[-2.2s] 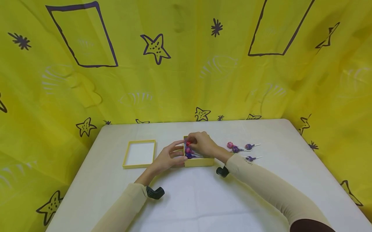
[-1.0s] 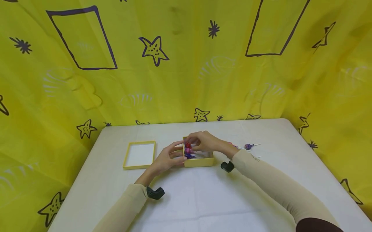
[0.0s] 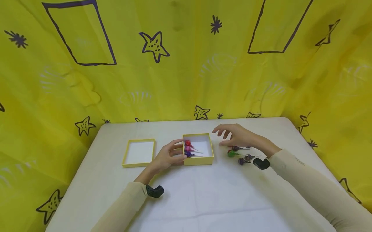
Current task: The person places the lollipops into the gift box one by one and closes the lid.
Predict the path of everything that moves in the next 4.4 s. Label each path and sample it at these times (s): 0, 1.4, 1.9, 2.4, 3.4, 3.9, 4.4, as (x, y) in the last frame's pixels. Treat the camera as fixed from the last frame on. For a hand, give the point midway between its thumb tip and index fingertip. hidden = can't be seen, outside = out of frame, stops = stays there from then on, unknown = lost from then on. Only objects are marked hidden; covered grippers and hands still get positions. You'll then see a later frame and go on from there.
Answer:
green lollipop: (231, 153) (231, 154) (231, 154) (231, 154) (227, 146) (221, 137) (211, 135)
right hand: (219, 140) (233, 155) (233, 155) (233, 154) (230, 147) (224, 137) (214, 135)

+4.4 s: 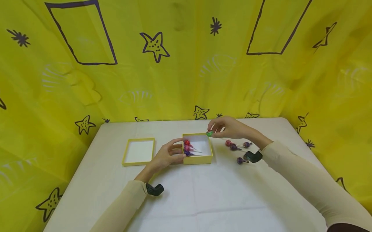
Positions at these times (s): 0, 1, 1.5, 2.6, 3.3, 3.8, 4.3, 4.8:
green lollipop: (210, 134) (192, 145) (189, 151) (188, 154) stops
right hand: (213, 135) (195, 146) (192, 152) (190, 155) (190, 155) (191, 154) (196, 148) (206, 144)

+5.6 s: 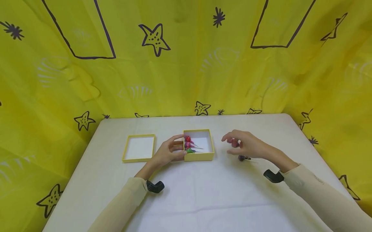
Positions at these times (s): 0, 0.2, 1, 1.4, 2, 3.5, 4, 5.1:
purple lollipop: (241, 158) (241, 158) (242, 157) (242, 157) (241, 156) (216, 122) (208, 120) (194, 133)
right hand: (229, 147) (236, 151) (243, 159) (244, 160) (243, 158) (219, 125) (210, 122) (196, 135)

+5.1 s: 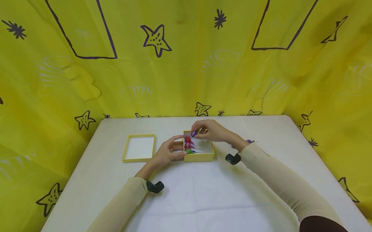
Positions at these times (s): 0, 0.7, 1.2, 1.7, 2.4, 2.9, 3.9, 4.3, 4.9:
purple lollipop: (194, 133) (190, 143) stops
right hand: (196, 135) (192, 144) (191, 146) (191, 146) (191, 146) (195, 141) (213, 133) (223, 133) (230, 138)

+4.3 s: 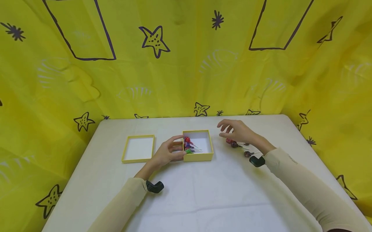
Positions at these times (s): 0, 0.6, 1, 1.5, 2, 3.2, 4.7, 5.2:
pink lollipop: (229, 140) (229, 140) (228, 139) (228, 140) (228, 139) (224, 126) (209, 118) (199, 124)
right hand: (222, 133) (229, 138) (230, 141) (230, 141) (230, 142) (226, 128) (211, 120) (201, 126)

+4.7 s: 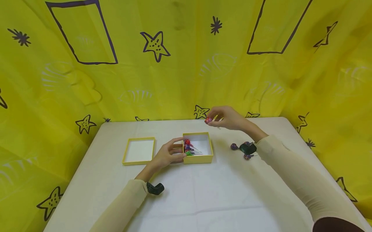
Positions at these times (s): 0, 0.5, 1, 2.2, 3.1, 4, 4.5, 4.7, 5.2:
pink lollipop: (208, 121) (198, 126) (193, 134) (188, 141) stops
right hand: (211, 122) (200, 128) (195, 136) (190, 143) (189, 142) (195, 140) (209, 138) (215, 138) (227, 142)

